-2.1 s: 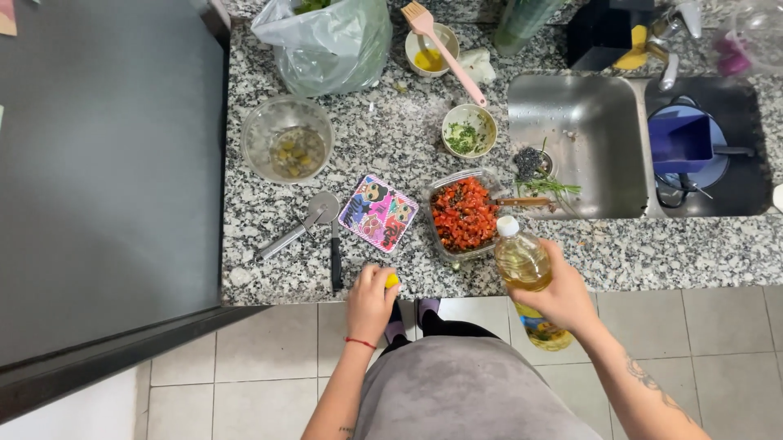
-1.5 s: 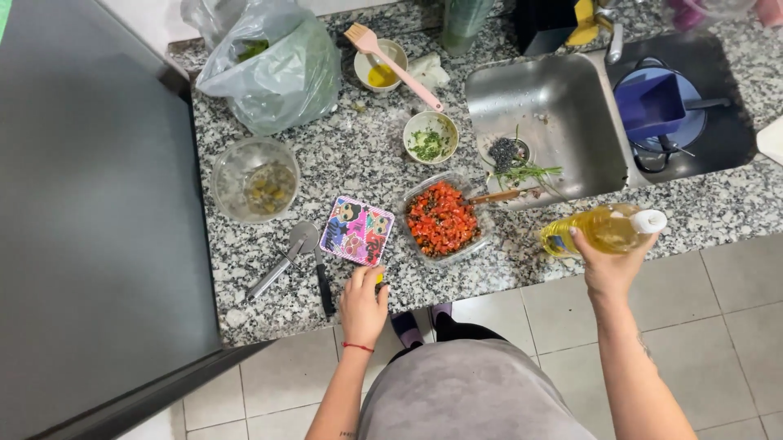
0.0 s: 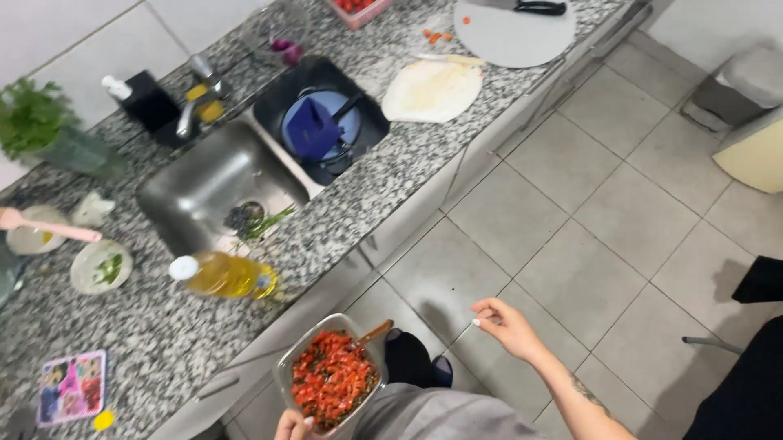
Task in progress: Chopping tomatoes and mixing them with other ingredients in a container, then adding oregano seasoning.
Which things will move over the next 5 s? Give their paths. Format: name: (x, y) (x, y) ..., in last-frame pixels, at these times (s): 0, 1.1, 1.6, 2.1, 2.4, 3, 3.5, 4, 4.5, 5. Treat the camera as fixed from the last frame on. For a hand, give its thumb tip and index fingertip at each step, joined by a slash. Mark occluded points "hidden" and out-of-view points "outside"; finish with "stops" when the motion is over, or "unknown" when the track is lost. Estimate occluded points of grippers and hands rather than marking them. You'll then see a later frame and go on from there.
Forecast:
black and silver shaker cap: hidden outside outside outside outside outside outside (542, 61) (543, 64) (543, 69)
right hand: (477, 319)/(473, 310) outside outside outside outside outside outside outside outside outside

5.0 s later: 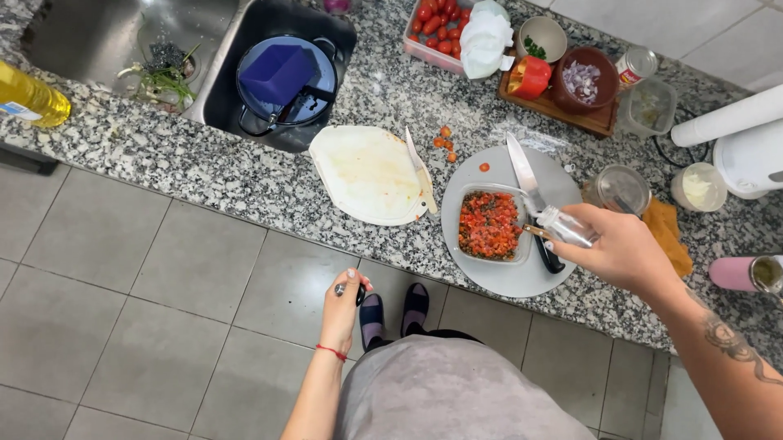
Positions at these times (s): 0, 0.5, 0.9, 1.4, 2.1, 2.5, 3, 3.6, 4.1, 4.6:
clear glass salt shaker: (566, 226) (596, 244) (592, 241) (566, 224) (572, 235) (596, 246) (571, 248) (547, 247) (597, 277) (671, 222)
black and silver shaker cap: (350, 291) (353, 290) (349, 297) (342, 299) (346, 296) (354, 295) (447, 234) (566, 215) (647, 233) (692, 202)
left hand: (352, 268)/(363, 289) (355, 267)/(367, 289) (352, 270)/(362, 291) (344, 274)/(356, 295) (350, 271)/(359, 293) (359, 267)/(370, 289) (452, 208)/(465, 227) (597, 189)/(584, 214) (658, 227)/(641, 248) (762, 220)/(735, 158)
right hand: (555, 242)/(563, 214) (583, 258)/(590, 234) (578, 257)/(587, 231) (555, 240)/(565, 207) (559, 252)/(571, 219) (578, 263)/(587, 233) (554, 254)/(572, 228) (530, 243)/(556, 238) (574, 264)/(555, 258) (655, 224)/(680, 200)

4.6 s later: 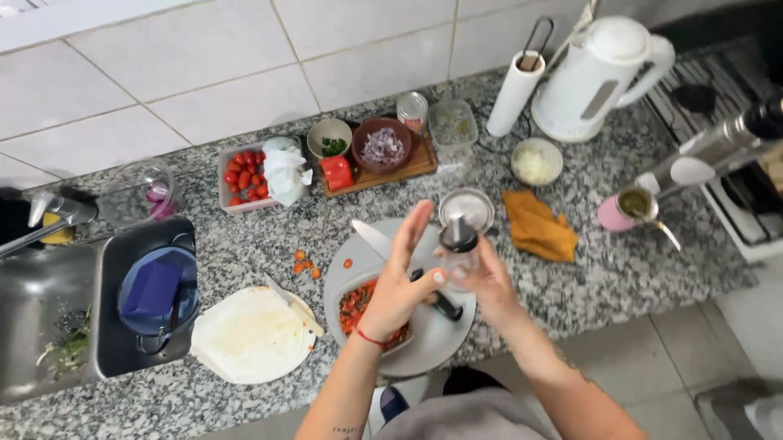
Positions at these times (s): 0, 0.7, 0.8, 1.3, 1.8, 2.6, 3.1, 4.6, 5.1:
clear glass salt shaker: (459, 258) (472, 163) (472, 163) (472, 163) hidden hidden hidden hidden hidden
black and silver shaker cap: (459, 235) (474, 151) (474, 151) hidden hidden hidden hidden hidden hidden
white kitchen drawer with metal handle: hidden hidden hidden (489, 366) (465, 372) outside outside hidden hidden
left hand: (449, 269)/(425, 210) (297, 323)/(272, 316) (335, 315)/(304, 283) outside/(550, 428) (444, 404)/(433, 398) outside outside outside unknown
right hand: (451, 264)/(462, 229) (494, 177)/(497, 139) (520, 205)/(520, 170) outside outside outside outside outside unknown

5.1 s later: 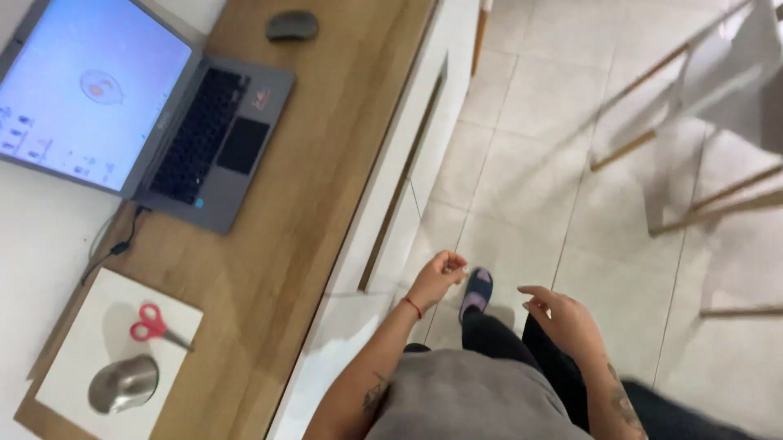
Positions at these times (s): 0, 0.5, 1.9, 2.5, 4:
white cabinet door: (462, 43) (462, 43) outside outside outside
left hand: (464, 277)/(463, 268) (464, 123)/(458, 123) (600, 50)/(595, 58) (538, 1)/(515, 13) (589, 2)/outside
right hand: (528, 311)/(521, 294) (498, 45)/(482, 10) outside outside outside

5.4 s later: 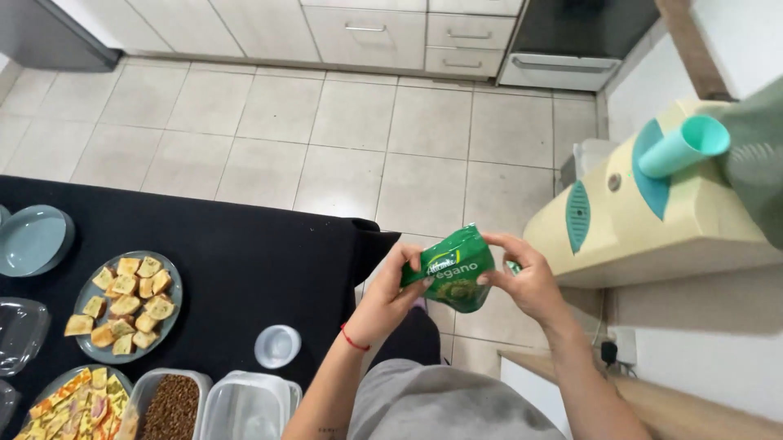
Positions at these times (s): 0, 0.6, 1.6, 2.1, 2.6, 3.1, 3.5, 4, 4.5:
green oregano pouch: (453, 270) outside outside outside outside outside outside outside outside
small mint green bag clip: (514, 265) (469, 14) outside outside stops
left hand: (427, 278)/(414, 267) outside outside outside outside outside outside outside outside
right hand: (478, 269)/(479, 243) outside outside outside outside outside outside outside outside

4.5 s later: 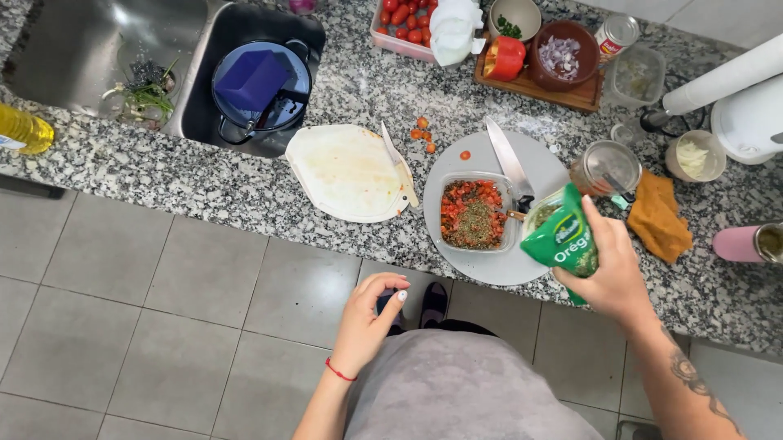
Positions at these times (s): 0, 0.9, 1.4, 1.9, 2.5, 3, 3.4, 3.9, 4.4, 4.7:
wooden-handled spoon: (514, 214) (514, 214) (514, 214) (514, 214) (514, 214) (514, 214) (502, 213) (503, 241) (509, 204) (508, 205)
green oregano pouch: (562, 237) (549, 220) (566, 231) (537, 194) (645, 225) (666, 227) stops
left hand: (401, 293)/(409, 289) (392, 298)/(400, 291) (436, 288)/(439, 279) (517, 206)/(521, 206) (524, 199)/(522, 160) (437, 239)/(433, 237) (436, 224)/(436, 227) stops
right hand: (556, 271)/(582, 199) (553, 259)/(565, 185) (538, 258)/(596, 191) (583, 244)/(586, 158) (675, 223)/(704, 213) (682, 259)/(718, 271) (519, 226)/(516, 217) (540, 243)/(528, 236) (529, 210)/(519, 201) (533, 213)/(522, 204)

